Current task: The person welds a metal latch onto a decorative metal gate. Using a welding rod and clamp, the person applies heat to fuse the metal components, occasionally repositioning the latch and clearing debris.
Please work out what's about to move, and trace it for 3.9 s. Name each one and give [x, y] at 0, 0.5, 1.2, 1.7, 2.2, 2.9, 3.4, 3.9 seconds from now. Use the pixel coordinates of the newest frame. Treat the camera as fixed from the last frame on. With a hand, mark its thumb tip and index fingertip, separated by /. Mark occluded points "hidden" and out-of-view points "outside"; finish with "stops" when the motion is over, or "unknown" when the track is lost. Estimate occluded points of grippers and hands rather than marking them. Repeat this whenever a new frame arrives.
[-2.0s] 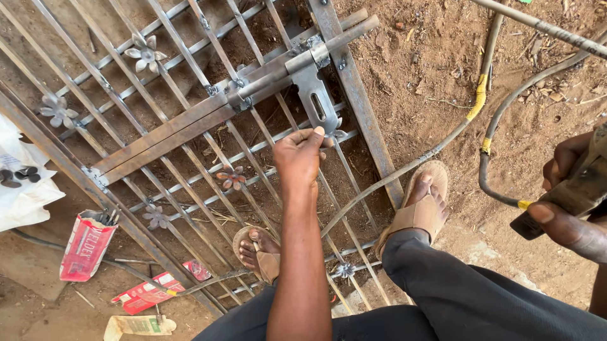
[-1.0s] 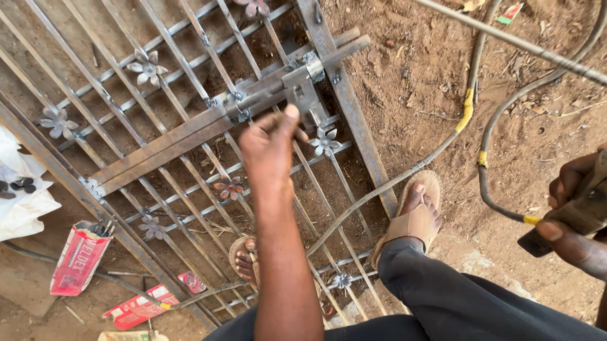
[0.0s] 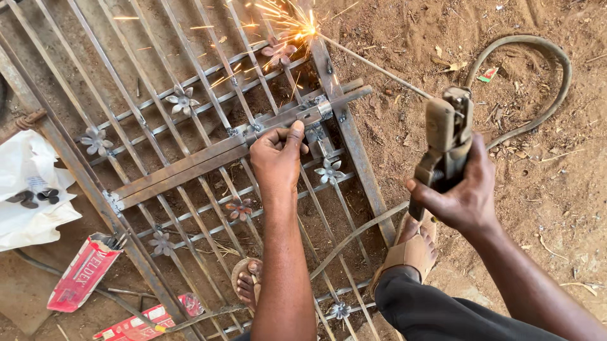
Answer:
welding electrode holder with rod: [446, 147] [469, 150] [482, 157] [589, 228] [517, 182] [525, 177] [524, 179] [519, 181]
right hand: [414, 180]/[447, 140] [432, 177]/[468, 139] [471, 161]/[467, 144] [545, 236]/[554, 199] [500, 238]/[508, 171] [514, 238]/[521, 177] [515, 239]/[523, 179] [510, 240]/[516, 176]

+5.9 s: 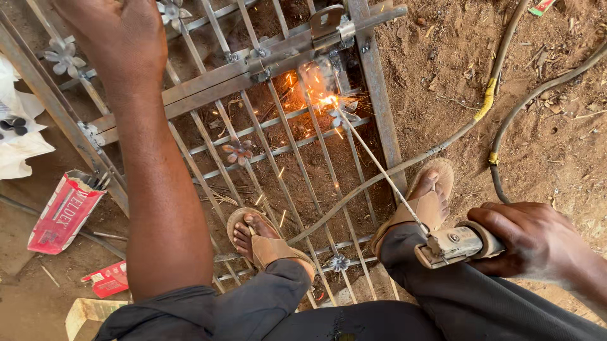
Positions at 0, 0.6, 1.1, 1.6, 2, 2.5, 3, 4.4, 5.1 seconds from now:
welding electrode holder with rod: [457, 244] [457, 243] [456, 241] [457, 240] [454, 238] [450, 237] [457, 241] [448, 234] [442, 234]
right hand: [478, 269]/[468, 212] [477, 264]/[474, 211] [475, 263]/[470, 212] [475, 262]/[470, 213] [475, 258]/[469, 208] [466, 260]/[464, 213] [475, 266]/[469, 212] [456, 256]/[456, 211] [445, 259]/[451, 209]

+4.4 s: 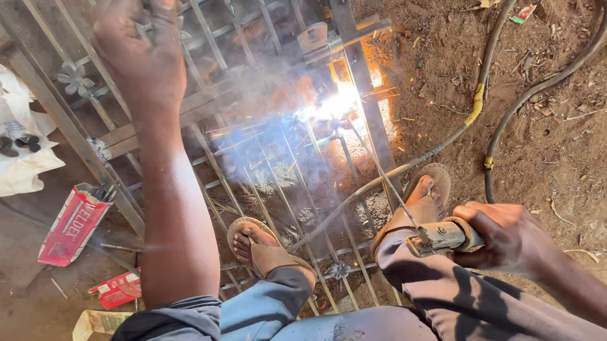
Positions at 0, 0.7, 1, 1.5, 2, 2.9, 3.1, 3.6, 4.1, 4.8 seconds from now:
left hand: outside outside/[173, 8] outside/[166, 13] [171, 5]/[173, 13] [178, 8]/[180, 17] [184, 2]/[179, 21] [180, 5]/[179, 19] [185, 6]/[183, 21] [187, 6]/[184, 26] [191, 12]/[188, 28]

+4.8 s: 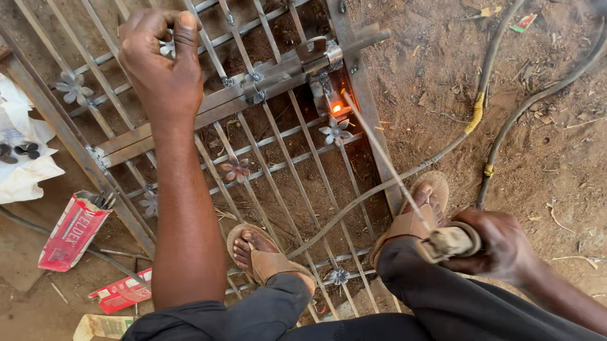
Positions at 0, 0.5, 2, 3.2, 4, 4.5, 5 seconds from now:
welding electrode holder with rod: [450, 242] [548, 172] [436, 83] [444, 77] [443, 79] stops
left hand: [195, 16]/[190, 32] [129, 89]/[154, 92] [153, 133]/[173, 134] [467, 203]/[462, 204] [456, 188]/[453, 198] [454, 185]/[451, 198] [450, 187]/[445, 198]
right hand: [441, 262]/[455, 216] [503, 251]/[526, 171] [428, 151]/[432, 73] [438, 146]/[445, 74] [437, 142]/[449, 72] [429, 143]/[443, 79] [434, 140]/[451, 72]

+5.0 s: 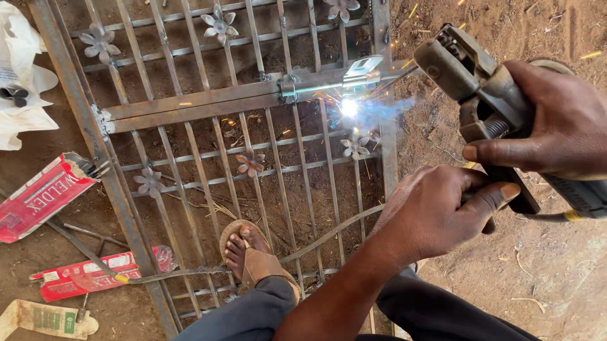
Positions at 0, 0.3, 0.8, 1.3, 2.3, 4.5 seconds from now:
welding electrode holder with rod: [487, 106] [484, 105] [511, 99] [504, 104] [499, 104] outside
left hand: [519, 196]/[496, 208] [523, 190]/[508, 203] [537, 218]/[503, 209] [534, 219]/[506, 211] [522, 213]/[507, 206] [366, 100]/[365, 92]
right hand: [474, 158]/[496, 103] [478, 156]/[499, 102] [489, 153]/[510, 102] [487, 157]/[503, 106] [481, 156]/[506, 109] [581, 181]/[602, 161]

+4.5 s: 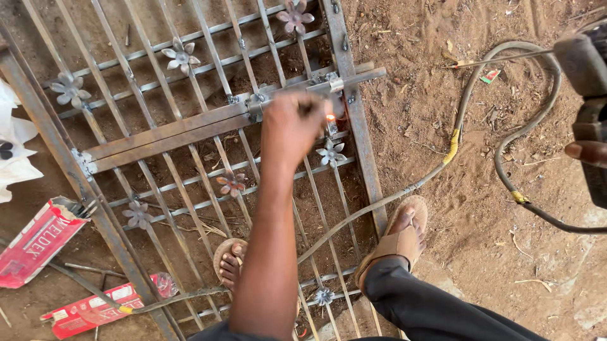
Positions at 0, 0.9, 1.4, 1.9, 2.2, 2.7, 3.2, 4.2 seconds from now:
welding electrode holder with rod: [588, 95] [570, 90] [563, 91] [560, 76] [557, 69] [579, 68] [519, 41] [455, 61]
metal sliding latch with slotted hasp: [321, 95] [326, 122] [326, 124] [325, 121] [325, 125] [326, 118] [326, 118] [328, 102]
left hand: [327, 113]/[326, 105] [324, 148]/[317, 152] [320, 152]/[318, 156] [320, 152]/[319, 148] [321, 157]/[318, 152] [252, 132]/[247, 145] [305, 150]/[301, 148] [301, 124]/[304, 120]
right hand: [561, 155]/[579, 132] [539, 139]/[554, 116] [534, 139]/[547, 118] [524, 129]/[540, 98] [517, 117]/[540, 52] [529, 111]/[548, 84] [500, 79]/[537, 20] [460, 90]/[471, 60]

